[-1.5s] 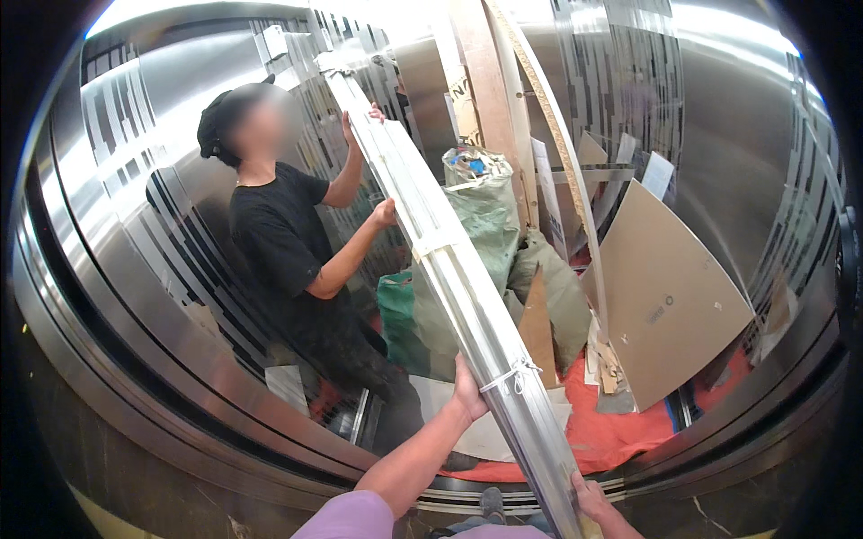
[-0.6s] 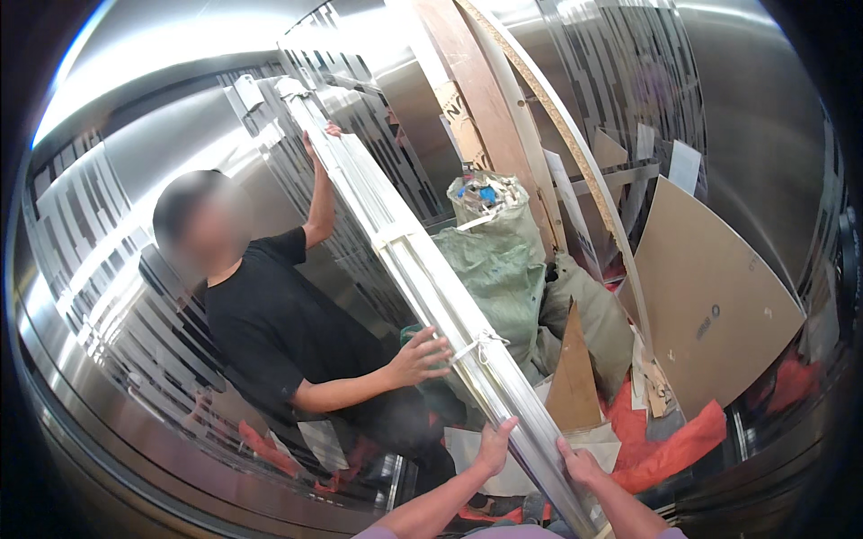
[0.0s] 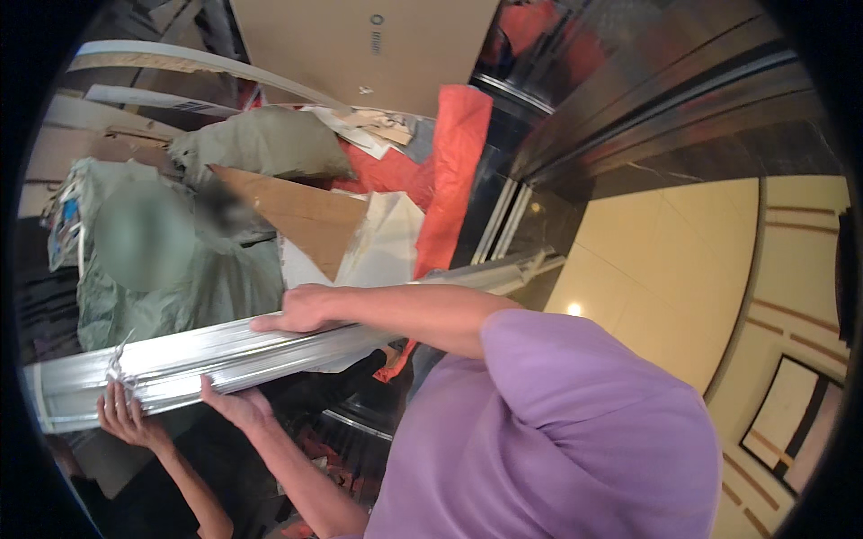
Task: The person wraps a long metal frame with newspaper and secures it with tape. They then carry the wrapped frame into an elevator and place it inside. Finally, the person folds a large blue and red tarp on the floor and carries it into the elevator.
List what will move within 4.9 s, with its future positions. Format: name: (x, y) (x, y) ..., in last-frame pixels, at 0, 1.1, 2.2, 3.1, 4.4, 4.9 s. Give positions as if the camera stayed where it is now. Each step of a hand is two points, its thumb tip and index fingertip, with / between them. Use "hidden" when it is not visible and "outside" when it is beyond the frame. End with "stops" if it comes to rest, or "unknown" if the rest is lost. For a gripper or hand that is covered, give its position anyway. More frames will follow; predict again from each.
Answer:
bundle of long metal rails: (229, 357) (237, 339) (273, 358) (283, 333) (172, 341) (142, 334)
left hand: (199, 377)/(205, 354) (175, 354)/(180, 347) (247, 364)/(246, 347) (322, 327)/(316, 323) (307, 329)/(302, 327) (289, 313)/(284, 307)
right hand: (255, 327)/(305, 320) (493, 314)/(503, 306) (424, 233)/(426, 217) (379, 247)/(362, 239) (504, 263)/(481, 260) (510, 238)/(492, 238)

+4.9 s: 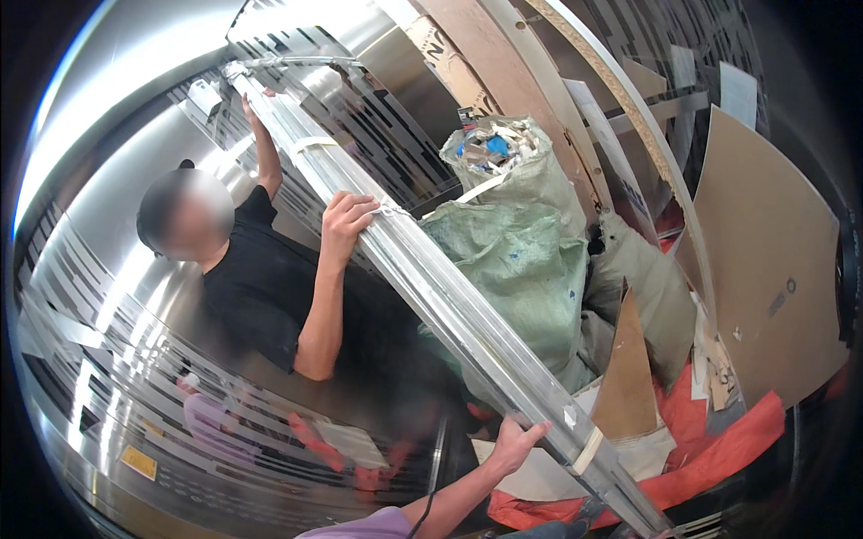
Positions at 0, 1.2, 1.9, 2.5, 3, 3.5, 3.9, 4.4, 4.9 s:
bundle of long metal rails: (438, 290) (518, 362) (519, 360) (515, 357) (493, 339) (426, 327) (413, 299) stops
left hand: (547, 424)/(545, 413) (517, 381)/(514, 367) (521, 370)/(519, 360) (516, 363)/(519, 352) (515, 348)/(516, 337) (502, 387)/(491, 373) (503, 493)/(507, 459) outside outside
right hand: (685, 524)/(677, 511) (673, 498)/(659, 485) (676, 489)/(663, 477) (681, 471)/(670, 459) (690, 455)/(677, 439) (640, 495)/(626, 485) (596, 520)/(584, 519) (574, 528)/(580, 528) outside

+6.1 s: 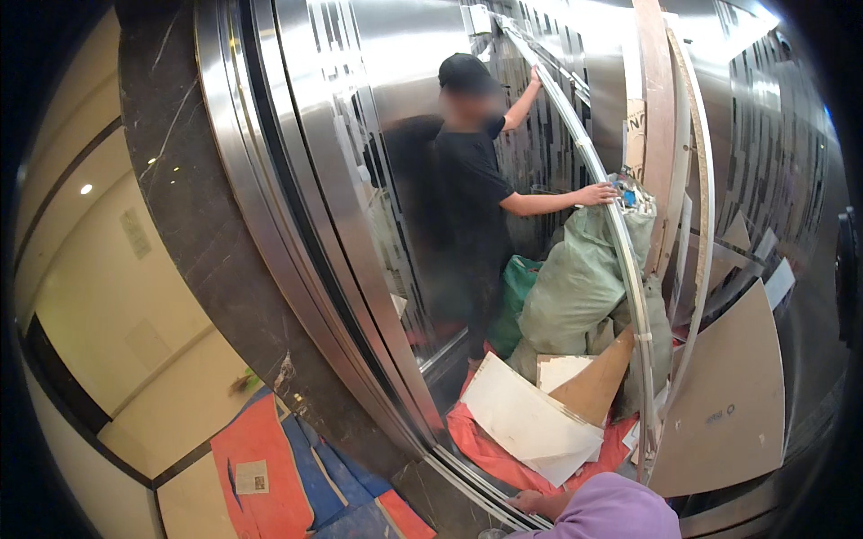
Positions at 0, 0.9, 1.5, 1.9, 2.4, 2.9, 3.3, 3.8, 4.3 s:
left hand: outside outside outside outside outside outside outside (245, 538)/(242, 534) outside
right hand: (504, 501)/(516, 509) outside outside (389, 522)/(391, 520) (322, 529)/(326, 530) outside outside outside outside

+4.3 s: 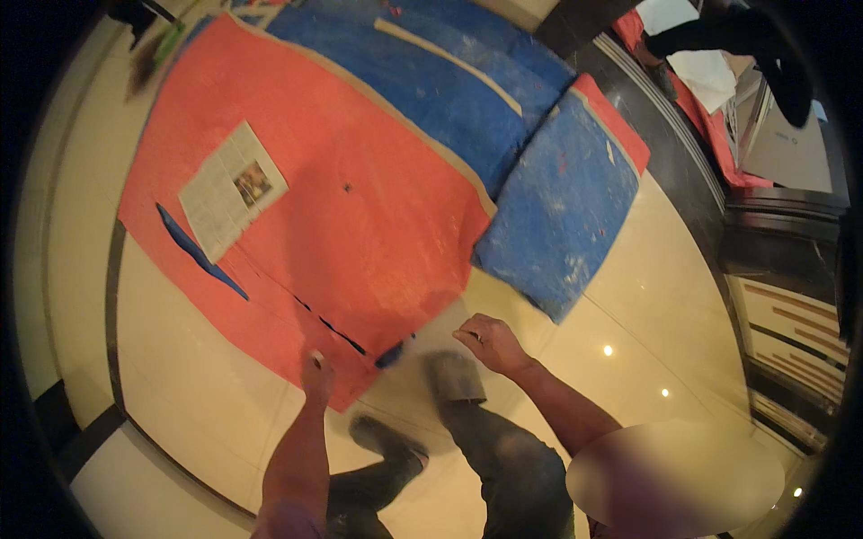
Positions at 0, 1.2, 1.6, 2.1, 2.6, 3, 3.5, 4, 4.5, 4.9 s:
blue and red tarp: (391, 182) (385, 167) (402, 132) (394, 88) (377, 99) (401, 104) (360, 139) (397, 148) (452, 116) (459, 132)
roll of masking tape: (317, 360) hidden (233, 166) (411, 30) (276, 128) (255, 185) (239, 247) (256, 235) (297, 125) (316, 99)
small rectangular board scrap: (445, 330) (321, 71) (321, 71) hidden hidden hidden hidden hidden hidden hidden
left hand: (326, 359)/(323, 368) (246, 319)/(253, 311) (242, 119)/(254, 123) (459, 26)/(442, 33) (317, 124)/(300, 116) (300, 132)/(312, 145) (262, 215)/(246, 221) (230, 213)/(245, 213) (297, 95)/(301, 103) (362, 94)/(343, 80)
right hand: (466, 333)/(470, 333) (533, 310)/(512, 309) (563, 291)/(542, 286) (552, 255)/(550, 238) (421, 283)/(445, 258) (426, 271)/(446, 260) (466, 239)/(466, 232) (490, 219)/(513, 220) (561, 232)/(553, 225) (548, 308)/(534, 312)

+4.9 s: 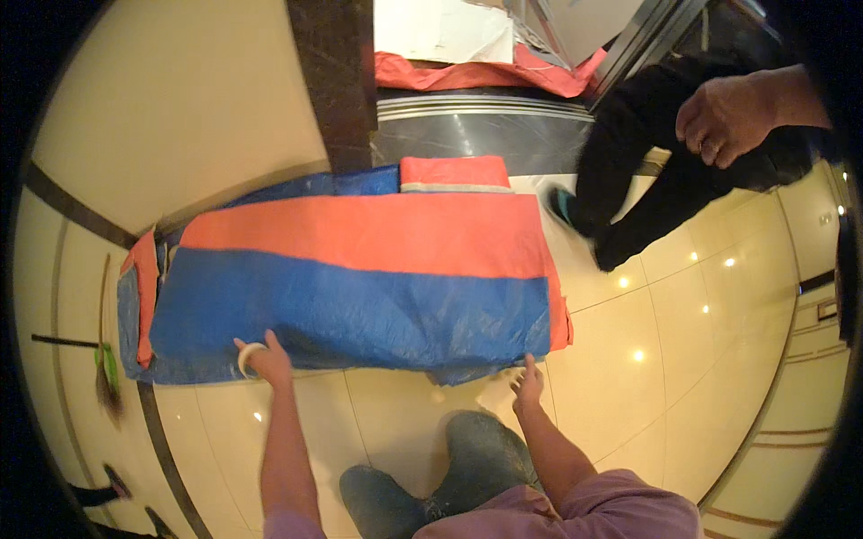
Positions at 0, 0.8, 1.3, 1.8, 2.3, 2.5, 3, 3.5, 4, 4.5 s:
blue and red tarp: (364, 276) (294, 272) (295, 290) (351, 271) (310, 301) (317, 283) (374, 285) (363, 269) (304, 353) (475, 290)
roll of masking tape: (251, 358) (249, 368) (248, 375) (365, 371) (270, 453) (259, 405) (270, 409) (298, 392) (335, 453) (691, 240)
left hand: (275, 332)/(255, 330) (341, 393)/(343, 384) (273, 351)/(246, 344) (348, 346)/(364, 343) (272, 433)/(254, 428) (278, 392)/(259, 388) (290, 388)/(273, 391) (320, 392)/(303, 383) (394, 428)/(345, 417) (728, 258)/(655, 264)
right hand: (528, 356)/(524, 361) (276, 404)/(272, 373) (366, 351)/(382, 337) (341, 349)/(351, 316) (333, 349)/(347, 316) (386, 350)/(407, 328) (399, 379)/(408, 345) (417, 381)/(419, 343) (459, 436)/(440, 391) (733, 286)/(698, 266)

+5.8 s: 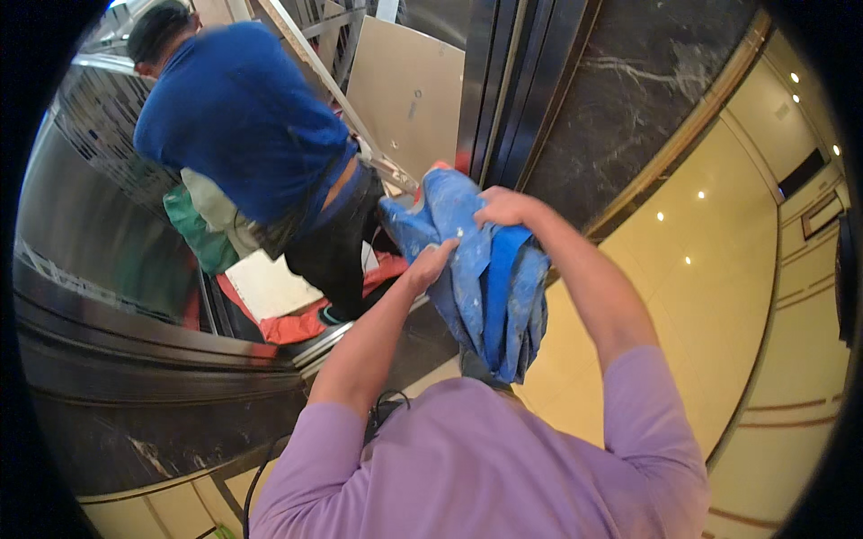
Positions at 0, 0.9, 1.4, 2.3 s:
blue and red tarp: (475, 263) (413, 143) (405, 142) (405, 142)
roll of masking tape: hidden (376, 118) (434, 221) (385, 416)
left hand: (456, 242)/(458, 257) (394, 97)/(381, 119) (457, 213)/(442, 221) (394, 397)/(362, 401)
right hand: (478, 227)/(477, 219) (417, 86)/(421, 77) (432, 160)/(437, 159) (386, 396)/(384, 415)

